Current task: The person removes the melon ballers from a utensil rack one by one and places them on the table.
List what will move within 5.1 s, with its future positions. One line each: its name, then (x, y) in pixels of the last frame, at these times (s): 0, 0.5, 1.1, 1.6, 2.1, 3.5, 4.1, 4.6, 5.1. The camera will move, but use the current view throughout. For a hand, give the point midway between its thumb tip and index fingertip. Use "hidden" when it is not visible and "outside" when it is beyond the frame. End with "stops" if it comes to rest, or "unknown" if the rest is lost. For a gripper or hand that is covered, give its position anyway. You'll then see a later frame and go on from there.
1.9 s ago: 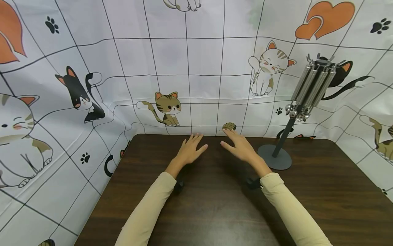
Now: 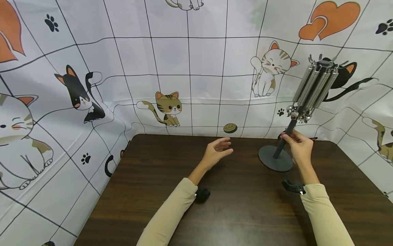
dark gray utensil rack: (295, 117) (276, 117) (246, 118) (230, 117) (217, 118) (214, 119) stops
left hand: (228, 144) (230, 143) (229, 142) (222, 141) (212, 141) stops
right hand: (280, 131) (264, 131) (236, 131) (222, 131) (212, 131) (215, 135) (233, 106) (228, 93) (223, 91)

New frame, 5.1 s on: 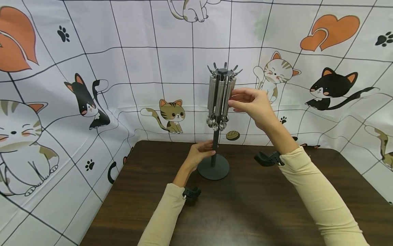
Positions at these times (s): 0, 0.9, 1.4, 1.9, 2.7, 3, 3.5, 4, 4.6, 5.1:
steel melon baller: (227, 101) (229, 104) (233, 104) (244, 116) (245, 147) (244, 154) (241, 157) (240, 161) (238, 163) (238, 164)
right hand: (227, 99) (226, 101) (231, 100) (242, 111) (243, 140) (241, 147) (238, 151) (237, 154) (234, 156) (234, 157)

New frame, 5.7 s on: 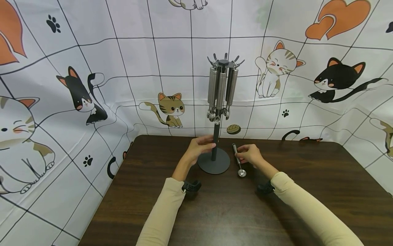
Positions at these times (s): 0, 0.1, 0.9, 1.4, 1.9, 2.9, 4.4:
right hand: (234, 152) (234, 152) (234, 153) (232, 143) (232, 122) (233, 90) (230, 94)

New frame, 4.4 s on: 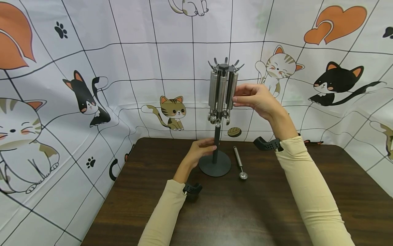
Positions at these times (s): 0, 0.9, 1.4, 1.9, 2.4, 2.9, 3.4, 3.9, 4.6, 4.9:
steel melon baller: (232, 97) (237, 96) (240, 96) (242, 110) (246, 129) (248, 142) (250, 150) (248, 155) (247, 159) (246, 160)
right hand: (230, 97) (235, 96) (239, 95) (241, 109) (245, 127) (246, 140) (247, 147) (245, 150) (243, 154) (242, 155)

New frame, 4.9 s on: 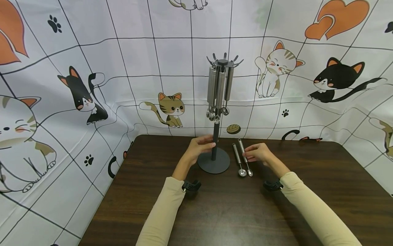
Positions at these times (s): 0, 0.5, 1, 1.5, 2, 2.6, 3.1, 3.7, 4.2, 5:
right hand: (241, 152) (240, 153) (240, 154) (239, 154) (239, 153) (237, 134) (233, 108) (222, 96) stops

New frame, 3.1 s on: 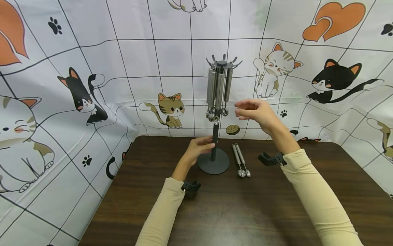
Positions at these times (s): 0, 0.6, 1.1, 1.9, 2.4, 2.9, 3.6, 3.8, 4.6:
steel melon baller: (219, 96) (219, 96) (219, 97) (221, 97) (223, 96) (240, 115) (254, 136) (254, 142) (251, 154)
right hand: (232, 109) (221, 97) (218, 96) (219, 96) (222, 96) (237, 113) (251, 133) (251, 137) (248, 148)

